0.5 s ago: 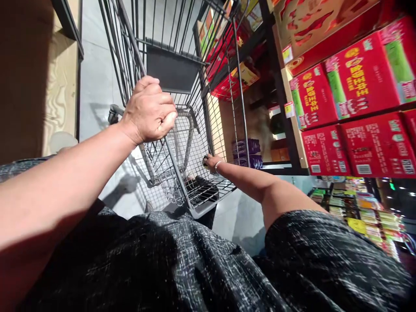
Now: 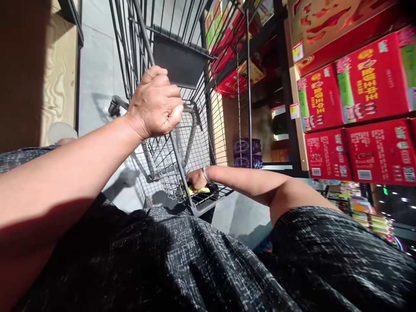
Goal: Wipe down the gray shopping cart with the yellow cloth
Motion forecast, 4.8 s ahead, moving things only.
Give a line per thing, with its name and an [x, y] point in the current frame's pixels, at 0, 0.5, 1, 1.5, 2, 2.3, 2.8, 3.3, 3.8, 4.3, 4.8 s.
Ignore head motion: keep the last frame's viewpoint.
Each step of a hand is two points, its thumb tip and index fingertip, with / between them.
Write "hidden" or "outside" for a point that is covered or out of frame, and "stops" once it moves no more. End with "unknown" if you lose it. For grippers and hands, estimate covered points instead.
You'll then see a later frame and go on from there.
gray shopping cart: [185, 117] [193, 115] [199, 123] [212, 121] [235, 173] [245, 194] [263, 227] [291, 234] [248, 153] [242, 154] [236, 149]
yellow cloth: [199, 189] [230, 167] [215, 177] [250, 159] [245, 145] [221, 140] [227, 143] [34, 144] [162, 163] [54, 147] [227, 150]
left hand: [184, 107]/[179, 111] [183, 110]/[176, 117] [200, 121]/[186, 128] [239, 158]/[225, 141] [150, 124]/[134, 59] [146, 197]/[116, 163] unknown
right hand: [193, 190]/[186, 187] [234, 178]/[225, 171] [215, 190]/[218, 176] [250, 168]/[251, 158] [237, 160]/[250, 143] [218, 157]/[225, 135] [217, 159]/[236, 136] unknown

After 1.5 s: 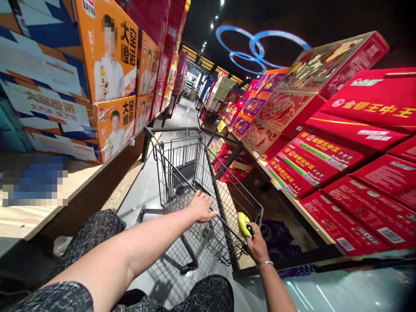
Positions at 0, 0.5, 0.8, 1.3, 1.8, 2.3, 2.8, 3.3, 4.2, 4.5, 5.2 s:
gray shopping cart: [198, 191] [203, 202] [208, 203] [207, 204] [205, 197] [209, 194] [208, 197] [204, 195] [199, 198] [193, 194] [184, 187]
yellow cloth: [244, 225] [219, 201] [201, 198] [197, 194] [137, 186] [165, 202] [146, 182] [209, 207] [170, 226] [158, 203] [155, 210]
left hand: [220, 214]/[212, 205] [164, 181]/[164, 168] [157, 200]/[151, 193] [128, 184]/[144, 171] [111, 187]/[141, 166] [127, 193]/[143, 174] [140, 188]/[147, 171] [137, 184]/[144, 172] [134, 182]/[144, 172] [142, 181]/[148, 167] [138, 187]/[144, 180]
right hand: [248, 237]/[245, 224] [218, 215]/[220, 200] [201, 210]/[203, 195] [195, 205]/[199, 189] [124, 202]/[111, 195] [158, 216]/[156, 213] [145, 193]/[136, 185] [212, 217]/[206, 203] [167, 231]/[162, 233] [154, 214]/[147, 212] [153, 218]/[147, 216]

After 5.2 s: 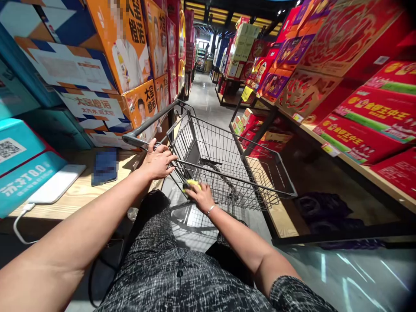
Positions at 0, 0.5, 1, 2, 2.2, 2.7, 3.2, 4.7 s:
yellow cloth: [192, 185] [238, 178] [211, 169] [228, 176] [228, 175] [224, 191] [221, 197] [243, 179]
left hand: [174, 167]/[178, 160] [177, 173]/[186, 160] [181, 173]/[187, 160] [189, 178]/[199, 164] [188, 177]/[199, 163] [175, 176]/[181, 165] [127, 163]/[108, 147] [201, 170]/[197, 165]
right hand: [192, 193]/[187, 191] [243, 186]/[237, 176] [212, 180]/[206, 175] [224, 181]/[220, 180] [224, 182]/[220, 180] [225, 199]/[218, 195] [227, 209]/[217, 200] [240, 189]/[234, 184]

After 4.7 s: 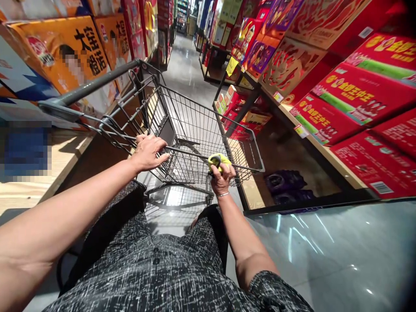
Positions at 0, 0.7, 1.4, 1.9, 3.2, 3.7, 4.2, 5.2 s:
gray shopping cart: [185, 143] [189, 140] [190, 137] [188, 132] [207, 138] [204, 134] [200, 142] [192, 138]
yellow cloth: [218, 162] [187, 152] [244, 155] [226, 147] [231, 153] [222, 164] [210, 169] [199, 170]
left hand: [169, 154]/[166, 149] [169, 149]/[169, 146] [200, 155]/[205, 140] [214, 154]/[216, 147] [225, 151]/[222, 151] [216, 144]/[211, 146] [195, 137]/[188, 138] [185, 136]/[186, 132]
right hand: [215, 172]/[210, 167] [183, 167]/[176, 160] [240, 165]/[236, 158] [232, 155]/[227, 145] [233, 157]/[230, 149] [224, 174]/[217, 170] [209, 182]/[202, 175] [202, 179]/[193, 170]

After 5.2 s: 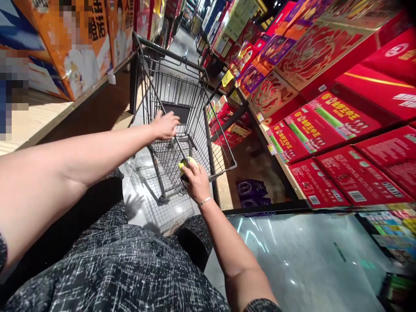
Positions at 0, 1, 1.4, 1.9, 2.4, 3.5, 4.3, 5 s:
gray shopping cart: [182, 134] [174, 128] [169, 126] [167, 123] [166, 118] [163, 118] [160, 112] [159, 113]
yellow cloth: [187, 166] [152, 152] [194, 157] [153, 177] [155, 147] [185, 149] [171, 139] [160, 142]
left hand: [179, 131]/[180, 127] [150, 135]/[158, 142] [150, 130]/[156, 144] [146, 128]/[144, 143] [141, 133]/[146, 134] [145, 136]/[141, 138] [145, 126]/[139, 132] [151, 128]/[154, 138]
right hand: [189, 174]/[181, 165] [153, 163]/[143, 154] [193, 166]/[187, 158] [149, 185]/[145, 184] [154, 159]/[148, 157] [185, 159]/[180, 150] [167, 151]/[161, 146] [159, 154]/[150, 147]

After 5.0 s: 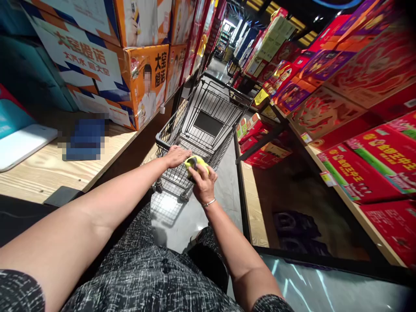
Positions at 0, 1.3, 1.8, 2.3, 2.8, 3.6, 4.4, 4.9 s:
gray shopping cart: [198, 139] [196, 147] [196, 145] [200, 146] [214, 151] [228, 158] [233, 162] [229, 162]
yellow cloth: [196, 165] [190, 189] [215, 164] [221, 160] [211, 173] [194, 179] [204, 170] [201, 170]
left hand: [190, 152]/[191, 161] [180, 175]/[183, 172] [191, 186]/[193, 179] [195, 176]/[193, 178] [195, 168]/[190, 171] [187, 164]/[192, 160] [185, 165]/[188, 155] [177, 161]/[172, 143]
right hand: [194, 177]/[187, 169] [194, 202]/[186, 196] [222, 170]/[214, 163] [225, 160]/[221, 160] [211, 178]/[207, 171] [191, 189]/[185, 185] [208, 178]/[203, 171] [201, 180]/[199, 172]

